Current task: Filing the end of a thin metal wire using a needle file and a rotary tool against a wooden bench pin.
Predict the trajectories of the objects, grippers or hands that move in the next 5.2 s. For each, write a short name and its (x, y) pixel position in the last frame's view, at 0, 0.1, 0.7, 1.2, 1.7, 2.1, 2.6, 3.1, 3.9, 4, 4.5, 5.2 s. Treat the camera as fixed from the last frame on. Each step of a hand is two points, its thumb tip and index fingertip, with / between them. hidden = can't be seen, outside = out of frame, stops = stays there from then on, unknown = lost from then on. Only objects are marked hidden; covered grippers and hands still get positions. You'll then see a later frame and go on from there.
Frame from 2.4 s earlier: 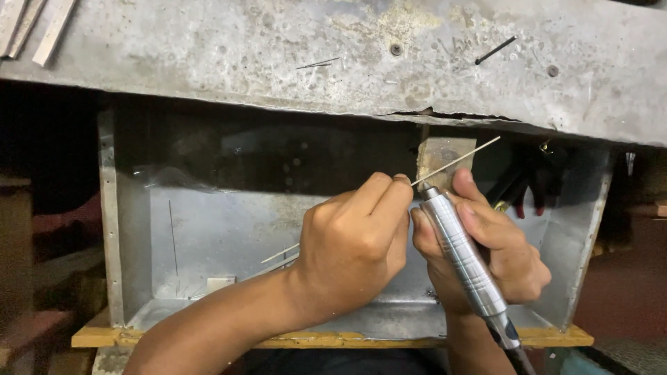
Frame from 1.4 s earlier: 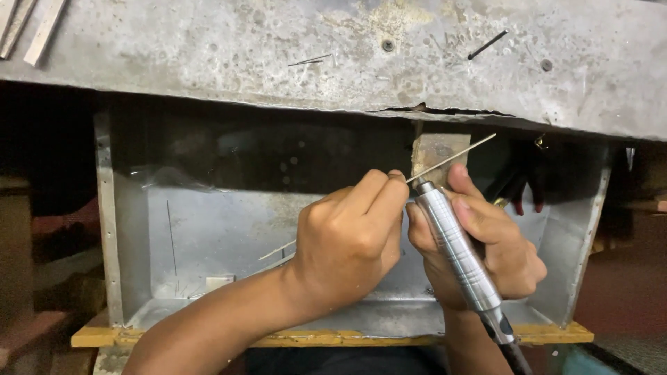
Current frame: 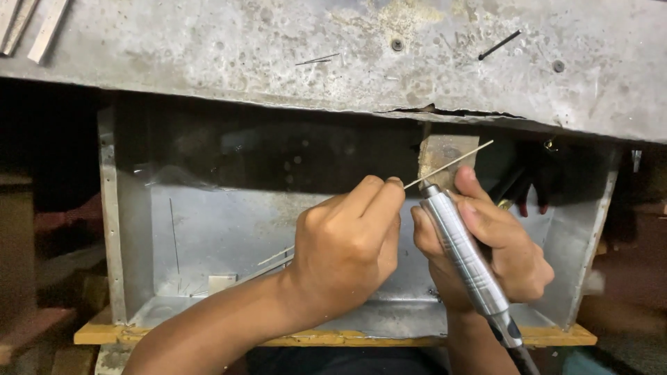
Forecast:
silver rotary tool handpiece: (467, 255) (469, 256) (472, 256) (476, 260) (472, 258) (470, 256) (472, 257) (469, 255) (515, 275) (512, 275) (498, 268) (492, 266)
left hand: (388, 195)/(392, 205) (383, 200)/(386, 216) (382, 200)/(392, 203) (398, 197)/(402, 186) (393, 191)/(401, 194) (386, 194)/(392, 207) (393, 193)/(399, 198) (384, 195)/(397, 203) (411, 186)/(410, 203) (408, 187)/(413, 193) (401, 181)/(411, 180) (402, 184)/(409, 179)
right hand: (414, 198)/(462, 214) (418, 202)/(465, 218) (415, 205)/(463, 219) (424, 210)/(471, 217) (421, 210)/(465, 218) (420, 201)/(466, 218) (426, 205)/(466, 218) (424, 196)/(465, 217) (477, 250)/(511, 231) (475, 250)/(509, 233) (451, 241)/(486, 221) (445, 238)/(482, 220)

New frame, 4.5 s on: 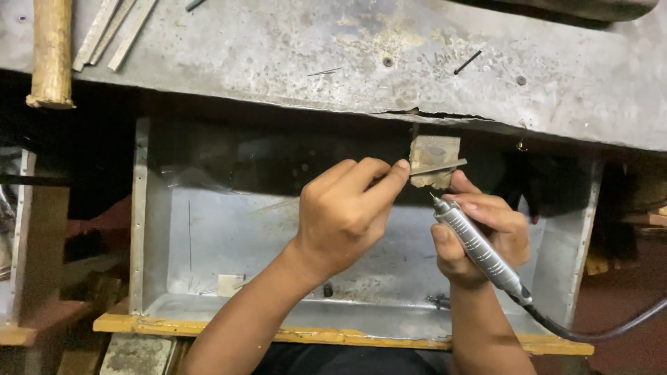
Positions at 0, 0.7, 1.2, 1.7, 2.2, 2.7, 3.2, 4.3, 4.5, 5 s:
thin flat metal wire: (419, 171) (413, 167) (412, 166) (412, 165) (412, 167) (411, 166) (411, 167) stops
silver rotary tool handpiece: (482, 250) (476, 248) (453, 236) stops
left hand: (394, 168)/(403, 169) (396, 173)/(401, 168) (393, 174)/(397, 185) (385, 177)/(380, 200) (383, 179)/(392, 189) (384, 179)/(382, 197) (388, 174)/(386, 197) (380, 180)/(376, 202) (383, 177)/(378, 200) (377, 178)/(375, 202)
right hand: (440, 227)/(470, 210) (435, 225)/(467, 209) (411, 205)/(447, 200) (412, 197)/(447, 199) (408, 195)/(446, 199) (414, 190)/(447, 199) (415, 192)/(450, 200) (414, 186)/(446, 197) (419, 195)/(452, 197) (417, 185)/(449, 200)

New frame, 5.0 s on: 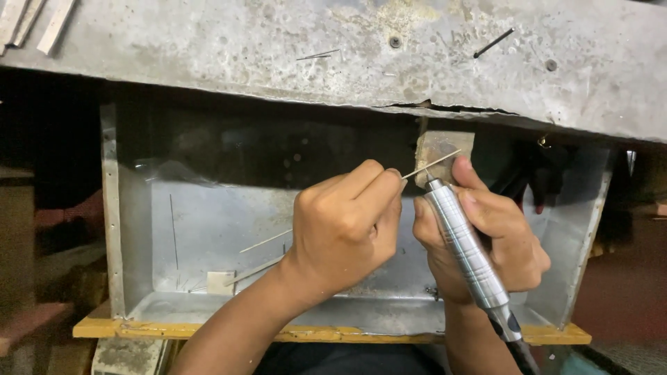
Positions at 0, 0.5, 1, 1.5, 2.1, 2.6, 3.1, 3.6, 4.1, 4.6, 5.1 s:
silver rotary tool handpiece: (468, 247) (473, 253) (467, 252) (467, 249) (470, 249) (466, 248) (477, 256) (472, 260) (469, 254) stops
left hand: (379, 182)/(376, 212) (394, 189)/(409, 169) (399, 182)/(404, 180) (395, 181)/(399, 189) (393, 182)/(397, 192) (386, 180)/(392, 197) (397, 184)/(389, 198) (403, 185)/(403, 185) (399, 186)/(405, 188) (388, 192)/(399, 189) (401, 188)/(402, 191)
right hand: (423, 189)/(461, 209) (423, 207)/(467, 207) (417, 212)/(460, 212) (418, 211)/(461, 208) (420, 202)/(463, 206) (420, 194)/(460, 209) (425, 221)/(472, 210) (422, 225)/(467, 215) (420, 214)/(462, 212) (409, 217)/(459, 212) (423, 206)/(462, 213)

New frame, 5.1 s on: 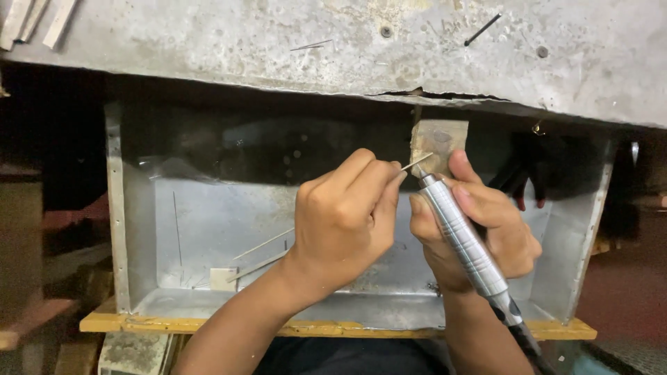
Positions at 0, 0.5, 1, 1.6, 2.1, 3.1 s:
left hand: (395, 175)/(396, 177) (387, 171)/(382, 192) (391, 173)/(383, 194) (380, 176)/(375, 190) (367, 183)/(366, 208) (365, 183)/(368, 207)

